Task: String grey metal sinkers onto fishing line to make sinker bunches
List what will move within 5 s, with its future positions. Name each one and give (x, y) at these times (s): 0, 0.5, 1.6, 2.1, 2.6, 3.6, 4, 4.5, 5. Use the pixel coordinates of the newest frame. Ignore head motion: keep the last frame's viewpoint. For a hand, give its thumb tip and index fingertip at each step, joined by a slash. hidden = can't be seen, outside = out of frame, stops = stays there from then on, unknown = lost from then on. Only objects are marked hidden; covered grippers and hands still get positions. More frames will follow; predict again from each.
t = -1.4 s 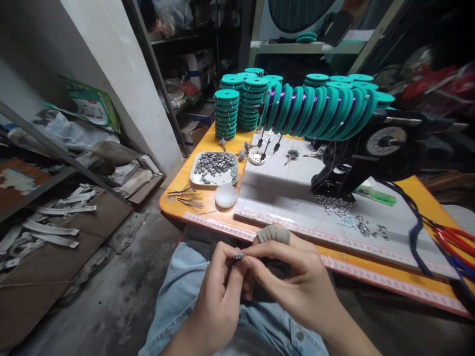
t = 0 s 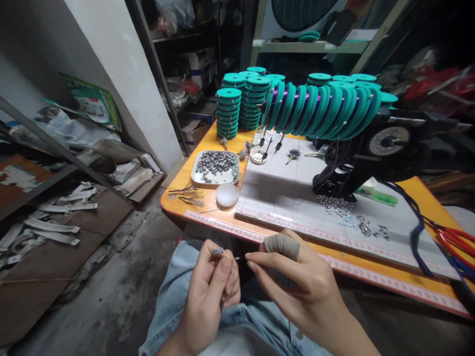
small bunch of grey metal sinkers: (218, 251) (229, 255) (190, 225) hidden hidden (206, 238) (201, 235) stops
thin fishing line: (239, 258) (244, 262) hidden hidden (252, 244) (237, 258) (234, 258) stops
left hand: (227, 253)/(223, 268) (235, 256)/(231, 273) (208, 227)/(208, 243) (226, 168)/(232, 171) (229, 172)/(231, 176) (233, 253)/(227, 253) stops
right hand: (258, 263)/(244, 261) (251, 262)/(240, 261) (316, 77)/(320, 68) (334, 122)/(331, 127) (265, 249)/(262, 255) (243, 264)/(246, 274) (241, 265)/(243, 272) (241, 266)/(243, 273) (239, 262)/(242, 272)

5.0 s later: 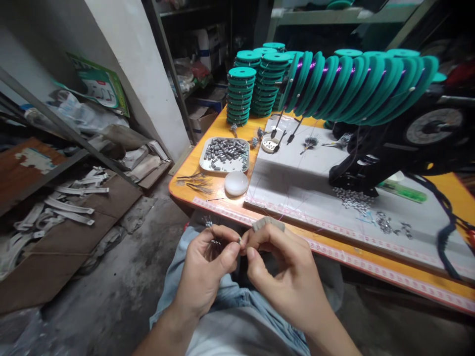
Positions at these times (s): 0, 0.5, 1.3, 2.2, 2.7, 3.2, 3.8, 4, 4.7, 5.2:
small bunch of grey metal sinkers: (209, 223) (211, 229) (208, 232) (220, 236) (204, 239) (181, 243) (236, 231) (238, 234) (218, 228) (217, 227)
left hand: (241, 242)/(235, 244) (239, 241)/(235, 236) (242, 241)/(242, 244) (241, 248)/(245, 255) unknown
right hand: (248, 250)/(251, 260) (247, 245)/(241, 246) (253, 247)/(247, 247) (258, 238)/(249, 243) (337, 125)/(313, 114) (247, 263)/(233, 263) (245, 229)/(238, 230) (247, 233)/(242, 240) (252, 243)/(244, 242) (253, 244)/(245, 244)

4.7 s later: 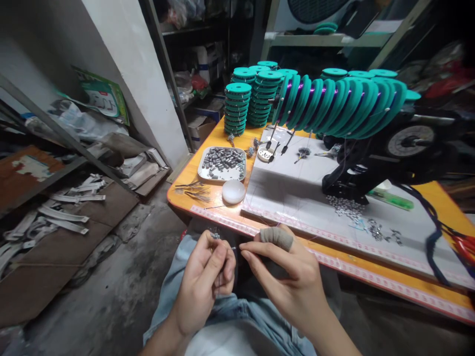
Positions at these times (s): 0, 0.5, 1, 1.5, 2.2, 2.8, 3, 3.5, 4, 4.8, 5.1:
small bunch of grey metal sinkers: (216, 236) (215, 235) (223, 237) (192, 227) (232, 242) (227, 242) (230, 243) (226, 247) (236, 254) (220, 240) (218, 239)
thin fishing line: (235, 247) (236, 247) (247, 248) (259, 248) (243, 249) (245, 253) (248, 253) (256, 252) (251, 251) (243, 248) (242, 247)
left hand: (228, 241)/(222, 257) (228, 241)/(222, 257) (230, 243)/(226, 256) (207, 232)/(203, 242) (240, 248)/(236, 263) (236, 248)/(233, 263) (241, 251)/(234, 265) (234, 247)/(230, 260) (243, 258)/(241, 264) (236, 244)/(229, 259) (233, 242)/(228, 259)
right hand: (249, 251)/(241, 250) (250, 252)/(242, 252) (246, 254)/(239, 258) (270, 251)/(270, 262) (251, 251)/(245, 254) (255, 253)/(246, 250) (250, 255)/(242, 255) (267, 254)/(267, 262) (247, 253)/(240, 255) (254, 250)/(248, 251) (255, 249)/(247, 250)

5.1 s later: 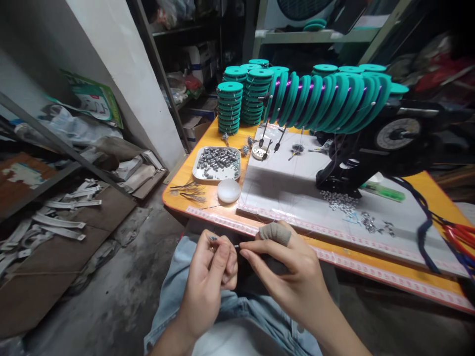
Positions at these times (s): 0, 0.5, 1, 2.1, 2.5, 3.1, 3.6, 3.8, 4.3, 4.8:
small bunch of grey metal sinkers: (213, 239) (215, 238) (215, 222) (239, 234) (230, 232) (237, 236) (237, 236) (236, 236) (199, 222) (224, 225)
thin fishing line: (237, 246) (237, 244) (241, 239) (243, 238) (243, 237) hidden hidden hidden (251, 244) (254, 237)
left hand: (228, 242)/(224, 258) (231, 239)/(227, 254) (230, 222)/(224, 234) (244, 238)/(243, 247) (235, 234)/(231, 250) (241, 239)/(238, 255) (240, 241)/(237, 255) (240, 242)/(237, 256) (211, 218)/(208, 230) (252, 239)/(248, 247)
right hand: (249, 247)/(241, 249) (248, 244)/(239, 243) (255, 240)/(255, 251) (252, 238)/(247, 242) (253, 240)/(247, 242) (255, 240)/(247, 240) (251, 244)/(246, 241) (249, 245)/(243, 245) (268, 243)/(262, 244) (267, 238)/(256, 238)

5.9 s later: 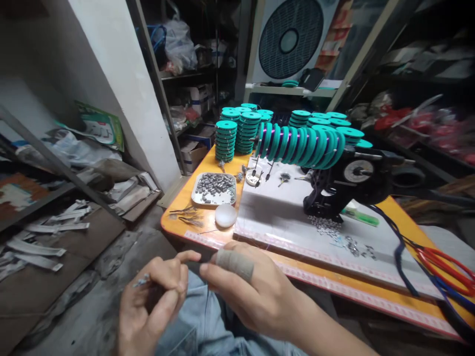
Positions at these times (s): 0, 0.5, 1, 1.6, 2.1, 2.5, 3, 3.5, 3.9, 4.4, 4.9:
small bunch of grey metal sinkers: (142, 281) hidden hidden (208, 267) (202, 272) (202, 275) (204, 274) (205, 269) (207, 264) (200, 291) hidden
thin fishing line: (223, 273) (210, 279) (216, 265) (228, 267) (238, 269) (237, 271) (236, 270) (236, 273) (236, 272) hidden hidden
bundle of wires with small stopper beads: hidden (183, 209) (181, 205) (230, 266) (228, 270) (228, 274) (224, 280) (220, 278) (221, 278) (222, 289) (185, 205)
left hand: (179, 281)/(175, 304) (183, 206)/(190, 204) (186, 205)/(184, 200) (235, 266)/(235, 270) (229, 268)/(228, 271) (229, 270)/(230, 274) (232, 274)/(233, 275) (235, 275)/(233, 278) (241, 276)/(236, 274) (218, 281)/(231, 283) (186, 209)/(192, 206)
right hand: (219, 286)/(199, 280) (226, 277)/(218, 283) (227, 264)/(222, 270) (242, 260)/(238, 261) (243, 270)/(240, 278) (244, 275)/(241, 286) (241, 273)/(235, 270) (240, 275)/(236, 278) (238, 277)/(230, 267) (232, 294)/(229, 308) (250, 265)/(249, 277)

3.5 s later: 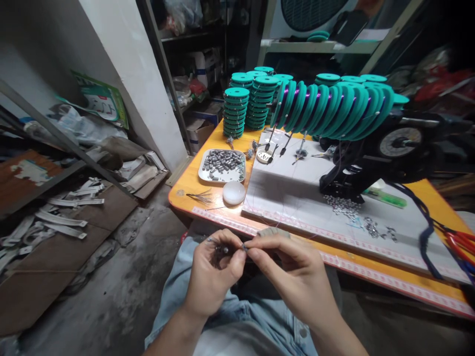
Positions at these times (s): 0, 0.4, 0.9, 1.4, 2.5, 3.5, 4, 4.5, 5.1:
small bunch of grey metal sinkers: (212, 242) (215, 237) (207, 262) hidden hidden (225, 241) (222, 233) (221, 238) (232, 243)
thin fishing line: (244, 247) (244, 246) hidden hidden hidden (253, 245) (255, 246) hidden hidden
bundle of wires with small stopper beads: (229, 251) (229, 251) (230, 261) (191, 181) hidden (195, 176) stops
grey metal sinker: hidden hidden hidden hidden hidden (247, 236) (250, 241) (249, 240) (262, 246)
left hand: (244, 249)/(241, 252) (250, 250)/(244, 248) (226, 253)/(240, 257) (193, 185)/(198, 182) (210, 174)/(215, 175) (250, 235)/(246, 231) (253, 242)/(248, 236) (253, 242)/(249, 238) (267, 248)/(263, 243)
right hand: (249, 250)/(245, 252) (247, 251)/(239, 241) (240, 267)/(237, 278) (260, 240)/(259, 252) (262, 239)/(254, 242) (261, 247)/(258, 260) (262, 247)/(261, 260) (261, 244)/(248, 235) (275, 244)/(267, 266)

